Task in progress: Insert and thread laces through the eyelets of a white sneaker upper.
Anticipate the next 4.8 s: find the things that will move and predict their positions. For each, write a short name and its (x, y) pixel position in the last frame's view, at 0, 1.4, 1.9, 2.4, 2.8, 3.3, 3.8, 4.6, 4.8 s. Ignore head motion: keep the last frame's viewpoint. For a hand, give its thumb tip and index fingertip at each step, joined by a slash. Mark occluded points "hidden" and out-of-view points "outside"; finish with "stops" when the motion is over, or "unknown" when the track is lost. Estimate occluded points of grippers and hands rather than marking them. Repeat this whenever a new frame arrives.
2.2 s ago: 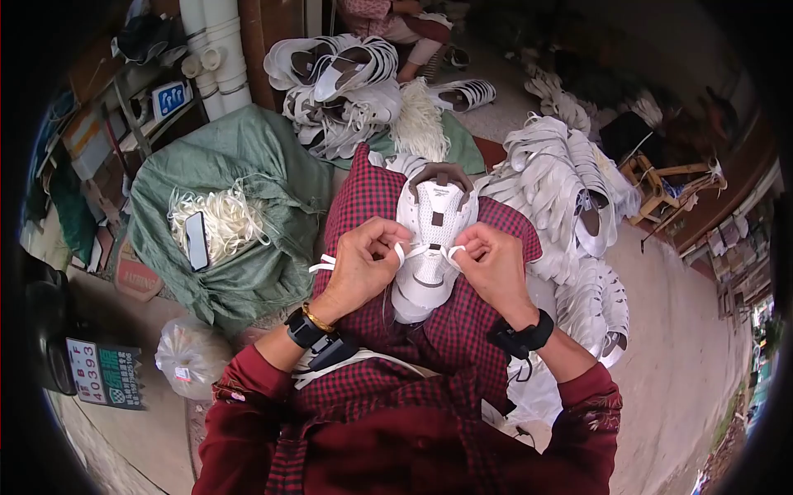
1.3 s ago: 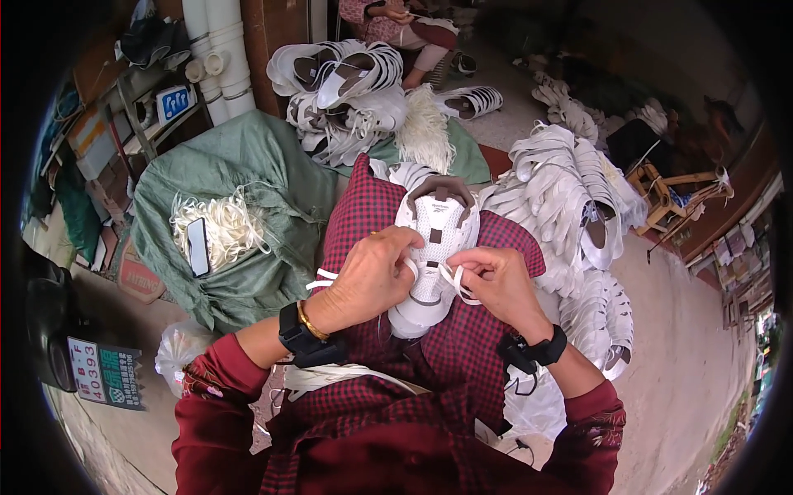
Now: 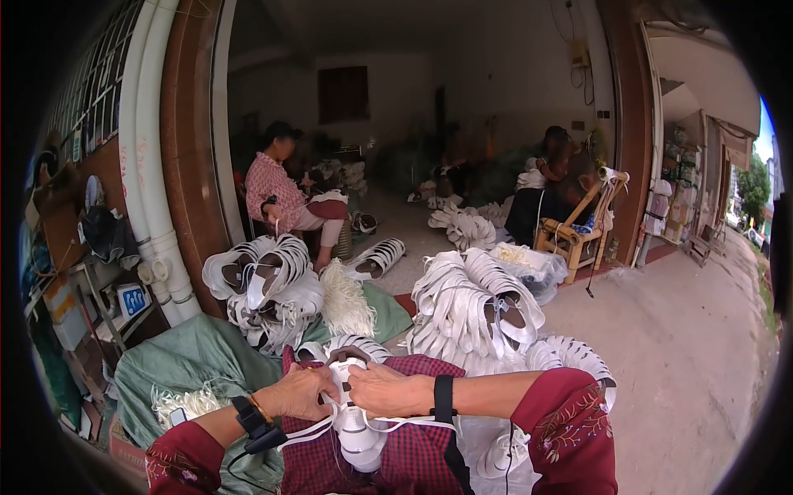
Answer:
white sneaker upper: (356, 411) (352, 415) (335, 402) (340, 409) (350, 403) (339, 410) (331, 411) (358, 402) (359, 405)
flat white shoelace: (351, 411) (375, 405) (363, 402) (364, 409) (343, 400) (337, 406) (329, 407) (347, 328) (330, 331)
left hand: (327, 414)/(332, 403) (348, 385)/(349, 389) (340, 373)/(340, 371) (348, 369)/(361, 378) (331, 294)/(333, 307) (282, 175)/(286, 187) (289, 178)/(292, 210) (354, 441)/(361, 427) (338, 421)/(332, 409)
right hand: (370, 408)/(369, 398) (355, 377)/(362, 375) (357, 347)/(357, 357) (357, 360)/(355, 361) (368, 369)/(366, 371) (345, 356)/(336, 350) (331, 324)/(312, 326) (298, 200)/(301, 227) (341, 312)/(348, 323)

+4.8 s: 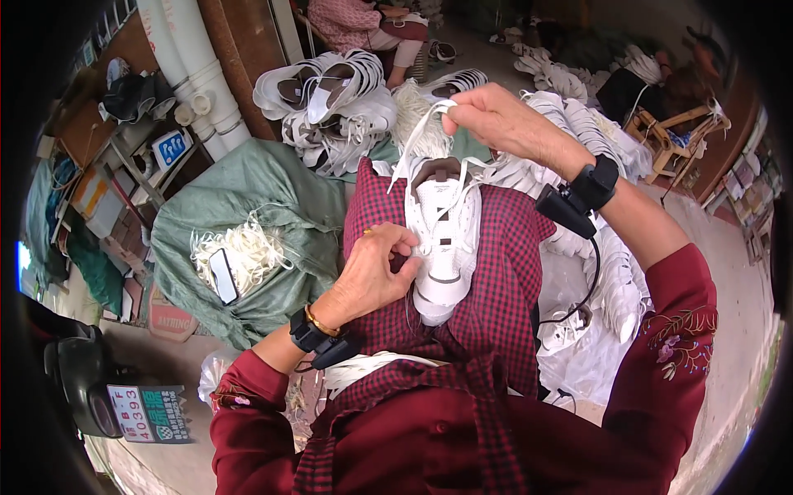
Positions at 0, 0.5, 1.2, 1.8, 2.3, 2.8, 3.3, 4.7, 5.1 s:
flat white shoelace: (429, 139) (459, 180) (440, 192) (443, 191) (447, 210) (455, 213) (458, 216) (460, 217) (467, 203)
left hand: (416, 259)/(410, 242) (424, 256)/(415, 251) (426, 254)/(421, 243) (406, 244)/(406, 221) (430, 254)/(421, 247) (431, 258)/(422, 253) (435, 254)/(436, 241) (446, 254)/(447, 239) (448, 300)/(461, 279)
right hand: (452, 114)/(454, 133) (498, 153)/(493, 175) (461, 190)/(460, 209) (466, 193)/(463, 209) (464, 257)/(471, 242) (468, 247)/(468, 234) (469, 255)/(471, 241) (467, 241)/(463, 230) (488, 214)/(487, 218)

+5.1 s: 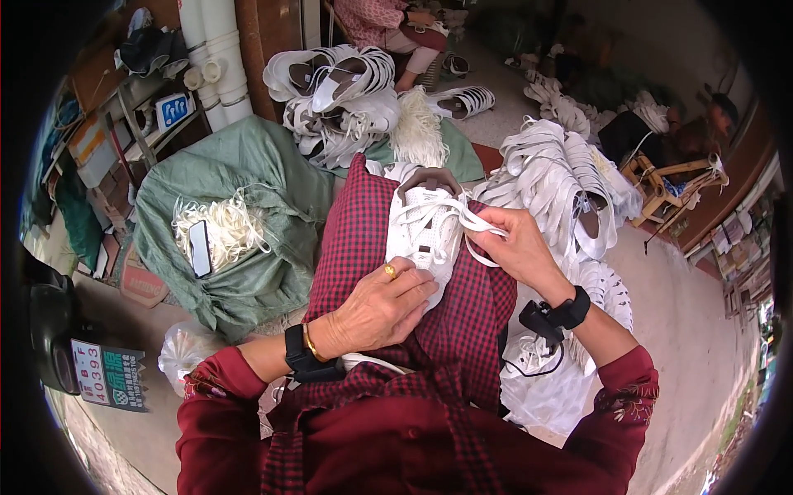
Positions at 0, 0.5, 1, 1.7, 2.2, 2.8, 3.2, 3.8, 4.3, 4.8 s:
flat white shoelace: (452, 215) (484, 155) (451, 120) (436, 184) (507, 180) (374, 208) (390, 220) (384, 223) (387, 225) (388, 228)
left hand: (419, 307)/(436, 289) (416, 311)/(435, 290) (399, 253)/(405, 242) (443, 228)/(431, 220) (397, 268)/(382, 267) (332, 196)/(334, 224) (380, 271)/(373, 267) (413, 309)/(427, 274) stops
right hand: (472, 230)/(470, 234) (491, 18)/(492, 21) outside/(414, 18) (456, 159)/(455, 173) (539, 2)/(538, 42) (452, 179)/(448, 169) (444, 254)/(441, 244) (444, 256)/(437, 241) (444, 255)/(441, 240) (451, 258)/(442, 245)

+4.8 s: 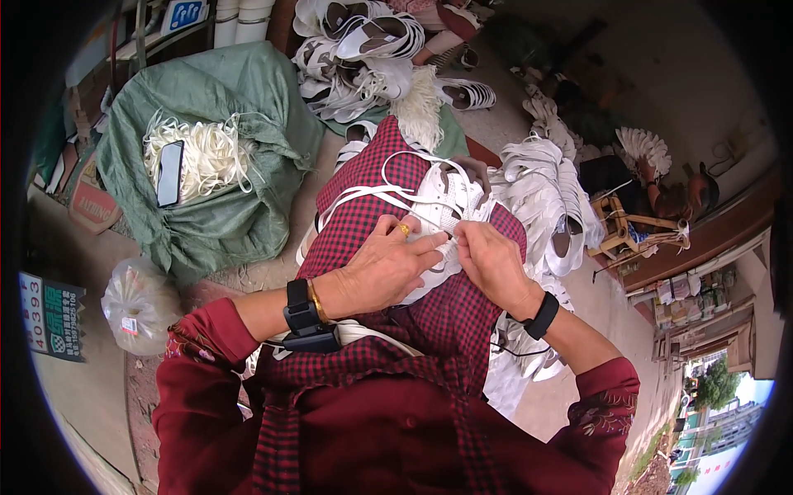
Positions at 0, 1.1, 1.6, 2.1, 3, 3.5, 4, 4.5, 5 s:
white sneaker upper: (445, 226) (445, 232) (438, 230) (435, 227) (436, 228) (436, 228) (436, 228) (436, 228) (426, 233)
flat white shoelace: (409, 200) (451, 202) (441, 184) (429, 206) (460, 170) (448, 171) (434, 171) stops
left hand: (413, 286)/(437, 259) (434, 227)/(445, 212) (435, 218)/(431, 216) (421, 186)/(402, 200) (457, 138)/(421, 163) (452, 121)/(430, 145) (412, 111)/(399, 133) stops
right hand: (463, 246)/(461, 232) (463, 248)/(465, 239) (453, 244)/(457, 236) (455, 245)/(461, 239) (509, 173)/(508, 174) (491, 202)/(493, 196) (472, 210)/(473, 204) (468, 201)/(468, 193) (441, 209)/(442, 197)

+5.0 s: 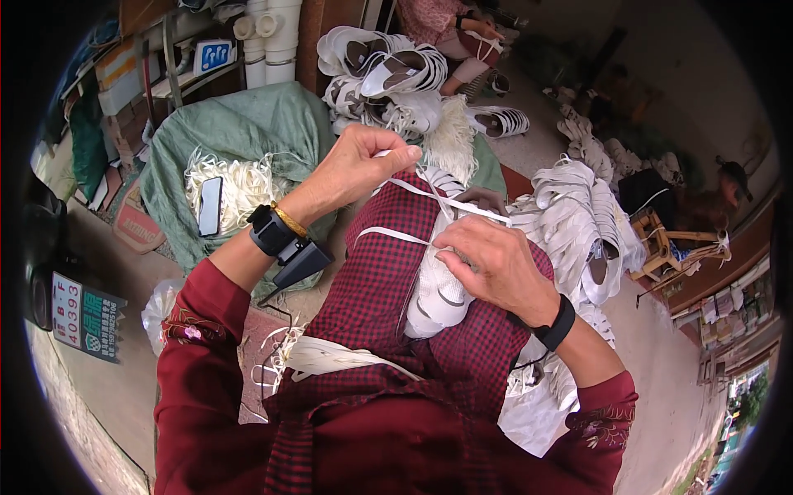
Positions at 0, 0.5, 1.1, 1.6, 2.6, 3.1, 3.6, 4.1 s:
flat white shoelace: (441, 203) (453, 232) (463, 249) (457, 254) (510, 277) (454, 256) (454, 258) (447, 257)
left hand: (416, 152)/(408, 172) (318, 168)/(305, 175) (400, 236)/(417, 208) (354, 219)/(360, 207) (98, 166)/(102, 150) (432, 207)/(441, 203) (429, 244)/(436, 238) (429, 244)/(433, 236)
right hand: (453, 242)/(453, 230) (642, 194)/(628, 203) (533, 261)/(535, 252) (526, 273)/(528, 267) (689, 324)/(692, 317) (486, 256)/(487, 256) (480, 263)/(484, 263) (477, 260)/(483, 256)

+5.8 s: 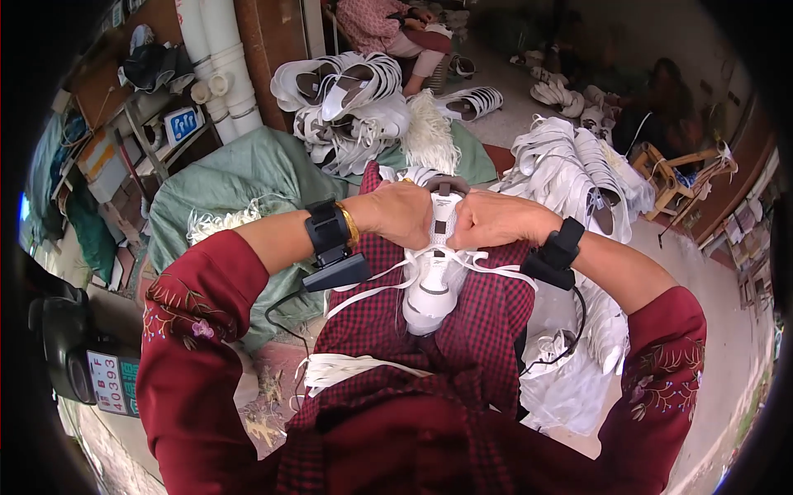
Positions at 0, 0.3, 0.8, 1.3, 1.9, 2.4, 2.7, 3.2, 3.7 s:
flat white shoelace: (437, 254) (453, 256) (458, 257) (460, 251) (439, 248) (442, 241) (442, 242) (442, 219) (437, 238)
left hand: (419, 243)/(409, 239) (417, 247)/(409, 241) (464, 217)/(461, 224) (450, 213)/(452, 223) (427, 159)/(437, 167) (255, 174)/(258, 169) (370, 218)/(366, 190) (442, 182)/(435, 177) (420, 209)/(414, 209)
right hand: (471, 244)/(464, 249) (442, 186)/(439, 204) (450, 189)/(440, 207) (462, 192)/(446, 195) (458, 207)/(450, 217) (621, 201)/(608, 200) (555, 226)/(552, 218) (453, 239)/(452, 234) (452, 260)/(484, 261)

